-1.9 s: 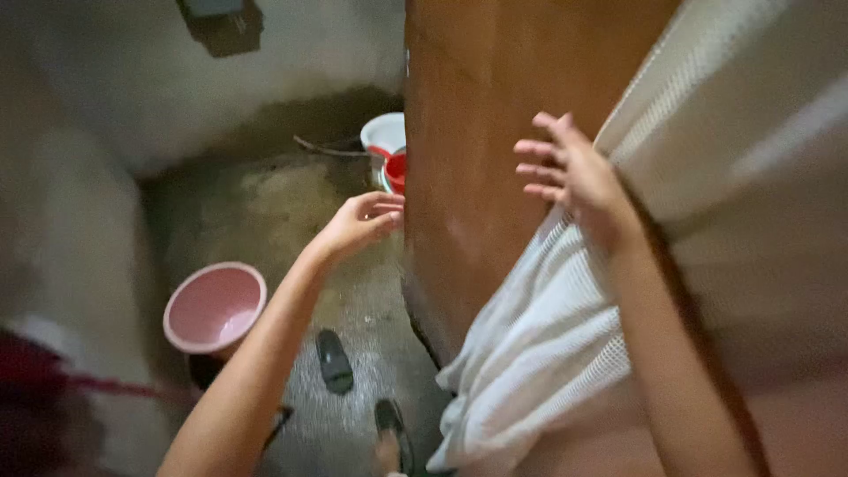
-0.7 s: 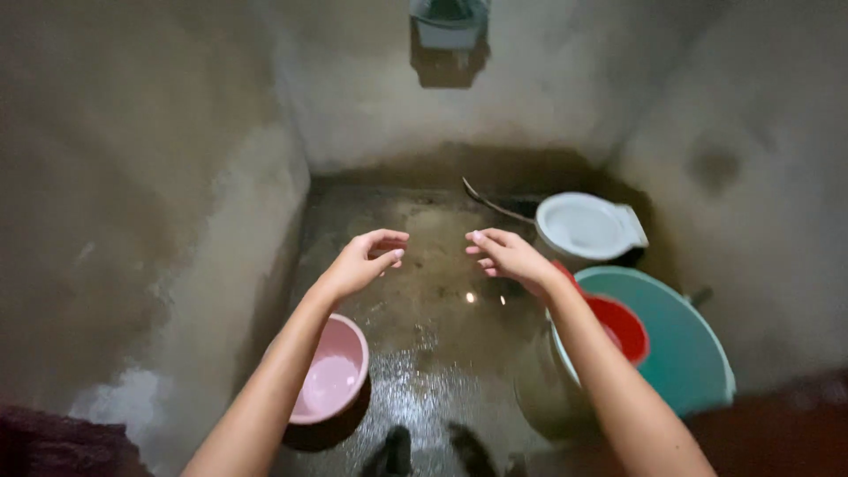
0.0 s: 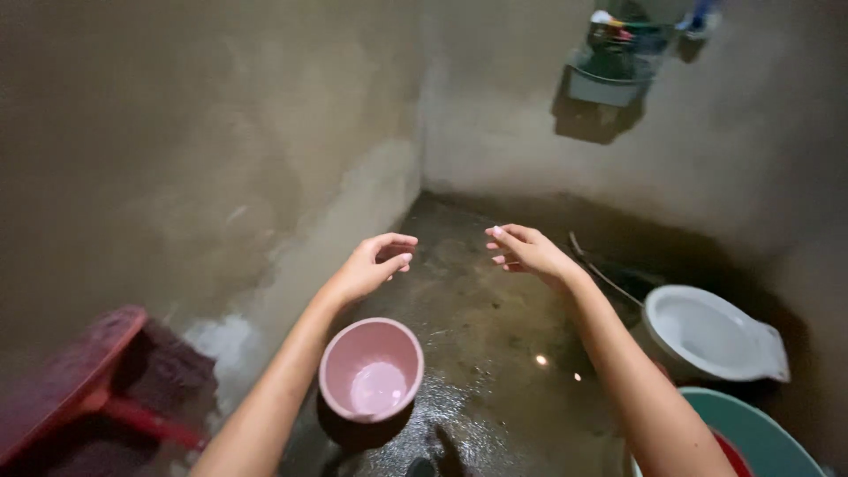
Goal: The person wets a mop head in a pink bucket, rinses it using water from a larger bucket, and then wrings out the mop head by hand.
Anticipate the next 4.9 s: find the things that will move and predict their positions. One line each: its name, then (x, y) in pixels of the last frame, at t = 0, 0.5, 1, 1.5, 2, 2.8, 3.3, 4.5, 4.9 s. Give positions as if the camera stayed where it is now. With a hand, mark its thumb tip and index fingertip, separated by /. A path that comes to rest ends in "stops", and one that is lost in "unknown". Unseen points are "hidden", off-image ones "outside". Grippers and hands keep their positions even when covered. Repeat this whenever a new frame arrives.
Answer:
red plastic water dipper: (730, 454) (730, 454) (730, 454) (730, 454) (730, 454) (730, 454) (730, 454) (730, 454) (689, 308)
left hand: (407, 258)/(414, 243) (304, 282)/(308, 263) (213, 328)/(221, 306) (142, 358)/(154, 335) (172, 325)/(180, 304) (411, 253)/(417, 242) (510, 262)/(518, 255) (566, 338)/(573, 338) (563, 339)/(571, 339)
right hand: (496, 231)/(487, 235) (397, 226)/(392, 231) (306, 253)/(306, 257) (230, 256)/(236, 247) (242, 251)/(246, 252) (489, 240)/(481, 243) (568, 266)/(560, 271) (610, 382)/(595, 376) (601, 387)/(606, 392)

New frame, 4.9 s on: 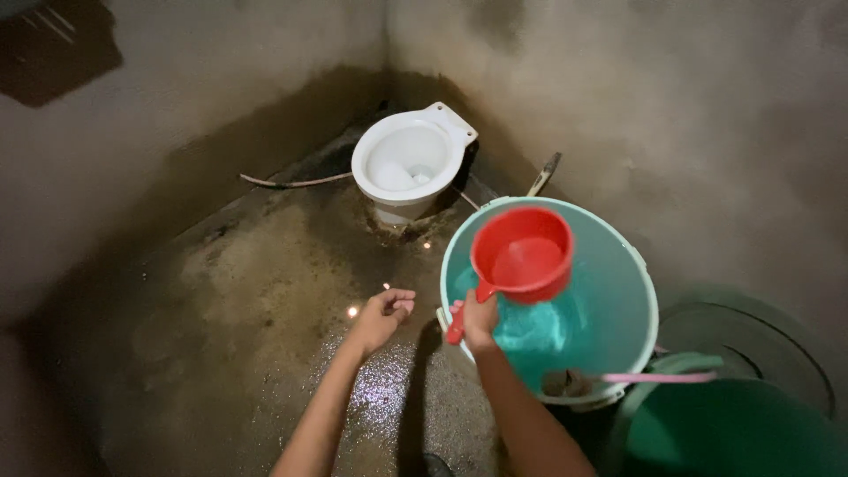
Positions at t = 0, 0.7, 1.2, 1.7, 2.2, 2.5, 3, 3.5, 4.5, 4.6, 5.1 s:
red plastic water dipper: (522, 256) (493, 242) (489, 265) (499, 282) (399, 328) (309, 383) outside outside outside outside (234, 314)
left hand: (409, 309)/(413, 296) (416, 313)/(419, 301) (412, 306)/(414, 296) (384, 319)/(386, 308) (334, 348)/(335, 333) (282, 393)/(281, 377) outside outside outside outside (233, 452)/(231, 428)
right hand: (471, 290)/(476, 287) (501, 305)/(506, 296) (496, 305)/(500, 310) (507, 320)/(512, 332) (459, 342)/(460, 340) (414, 358)/(413, 348) (324, 421)/(328, 402) (278, 433)/(302, 404) (244, 390)/(226, 389) (250, 384)/(234, 381) (364, 306)/(361, 281)

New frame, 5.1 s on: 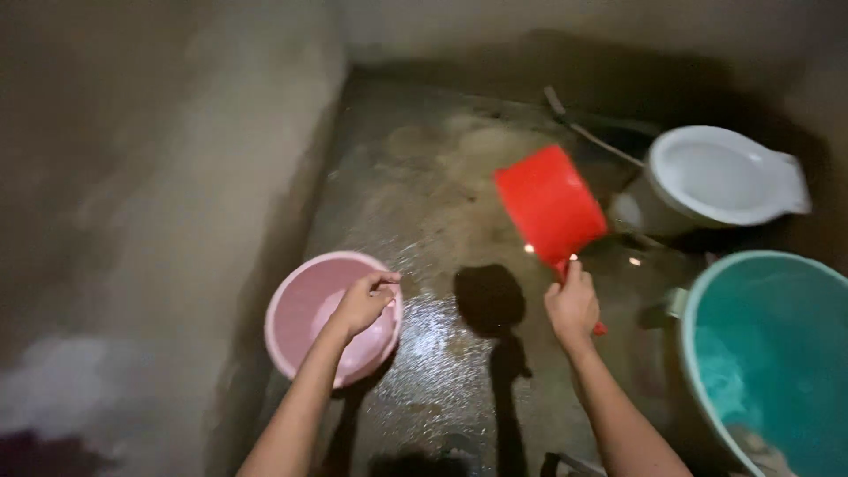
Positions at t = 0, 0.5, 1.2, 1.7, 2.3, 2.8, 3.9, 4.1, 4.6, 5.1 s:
red plastic water dipper: (550, 207) (742, 285) (691, 329) (697, 323) (725, 305) (623, 255) (427, 245) (417, 223) (378, 223) (426, 200)
left hand: (391, 295)/(398, 278) (529, 284)/(532, 276) (610, 301)/(615, 298) (607, 308)/(613, 303) (590, 285)/(595, 277) (507, 264)/(512, 255) (345, 285)/(344, 275) (344, 283)/(342, 272) (344, 282)/(343, 269) (357, 278)/(356, 268)
right hand: (557, 283)/(572, 263) (686, 353)/(709, 356) (643, 341)/(643, 357) (638, 344)/(649, 349) (661, 352)/(663, 352) (598, 349)/(613, 348) (440, 296)/(451, 289) (436, 279)/(446, 264) (441, 263)/(436, 250) (469, 261)/(479, 247)

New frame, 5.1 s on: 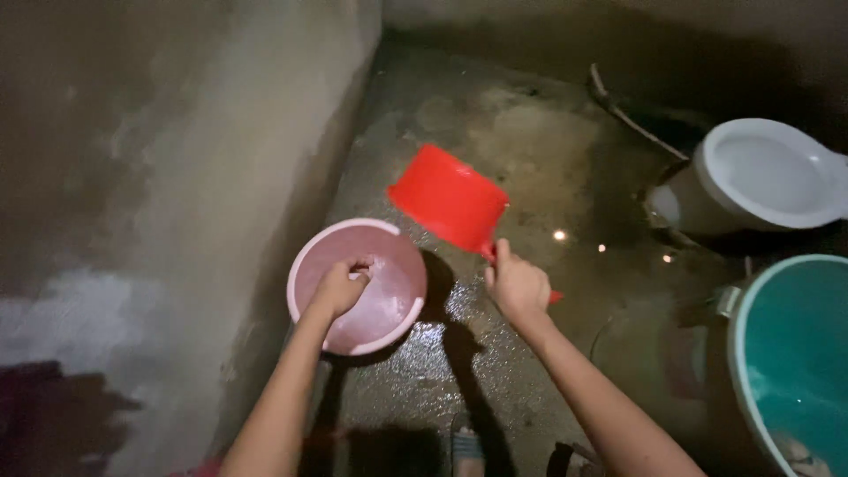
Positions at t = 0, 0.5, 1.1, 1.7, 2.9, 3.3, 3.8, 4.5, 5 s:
red plastic water dipper: (449, 199) (748, 256) (728, 347) (706, 352) (583, 211) (464, 210) (437, 230) (394, 199) (416, 200)
left hand: (369, 274)/(369, 263) (484, 272)/(486, 258) (608, 301)/(612, 290) (627, 309)/(633, 299) (509, 235)/(515, 223) (411, 247)/(414, 237) (354, 260)/(354, 250) (352, 256)/(352, 248) (365, 251)/(365, 242)
right hand: (489, 268)/(501, 255) (709, 322)/(736, 328) (706, 390)/(722, 394) (683, 357)/(690, 368) (599, 309)/(604, 306) (502, 286)/(496, 279) (447, 268)/(459, 274) (444, 238)/(437, 220) (472, 241)/(467, 227)

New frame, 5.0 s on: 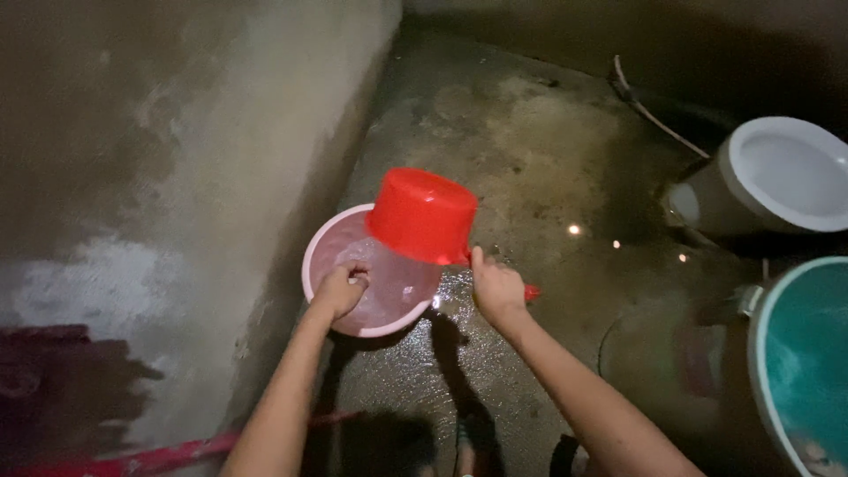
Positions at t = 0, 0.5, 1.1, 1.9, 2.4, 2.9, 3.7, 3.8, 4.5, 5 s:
red plastic water dipper: (423, 217) (608, 204) (759, 334) (749, 347) (781, 376) stops
red-handled string mop: (113, 466) (113, 466) (113, 466) (113, 466) (113, 466) (113, 466) (113, 466) (113, 466) (113, 466) outside
left hand: (366, 280)/(367, 268) (440, 267)/(440, 253) (589, 296)/(591, 283) (663, 318)/(666, 307) (648, 300)/(651, 288) (567, 237)/(571, 224) (356, 254)/(357, 230) (332, 273)/(332, 249) (215, 400)/(215, 381) (190, 391)/(171, 387)
right hand: (485, 276)/(480, 260) (596, 282)/(612, 279) (725, 355)/(743, 371) (720, 369)/(743, 387) (750, 349)/(813, 369) (662, 245)/(696, 229) (432, 207)/(448, 175) (392, 225)/(405, 191) (242, 355)/(245, 322) (217, 406)/(206, 373)

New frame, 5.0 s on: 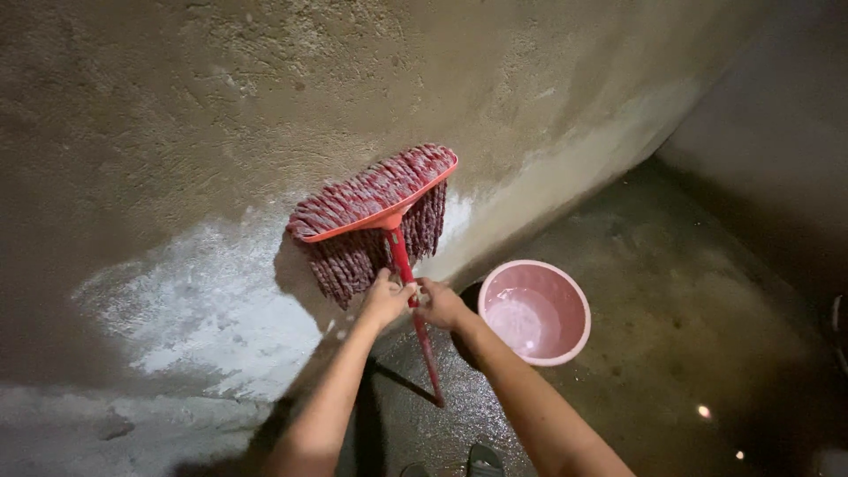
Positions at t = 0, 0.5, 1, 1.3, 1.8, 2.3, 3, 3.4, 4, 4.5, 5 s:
red-handled string mop: (403, 265) (417, 278) (469, 300) (547, 317) (682, 328) (790, 314) (845, 319) (775, 308) (782, 321) (825, 304) (755, 274)
left hand: (413, 287)/(394, 277) (426, 281)/(417, 281) (467, 295)/(466, 289) (517, 298)/(513, 291) (591, 292)/(588, 287) (628, 264)/(625, 270) (638, 310)/(636, 303) (636, 289)/(646, 280) (767, 342)/(777, 301) (732, 321)/(739, 297) (672, 290)/(673, 276)
right hand: (415, 310)/(417, 283) (421, 309)/(422, 294) (484, 333)/(483, 319) (549, 336)/(548, 319) (623, 334)/(625, 319) (711, 332)/(718, 321) (747, 334)/(772, 334) (695, 327)/(717, 329) (656, 313)/(666, 297) (649, 313)/(662, 298) (747, 282)/(760, 238)

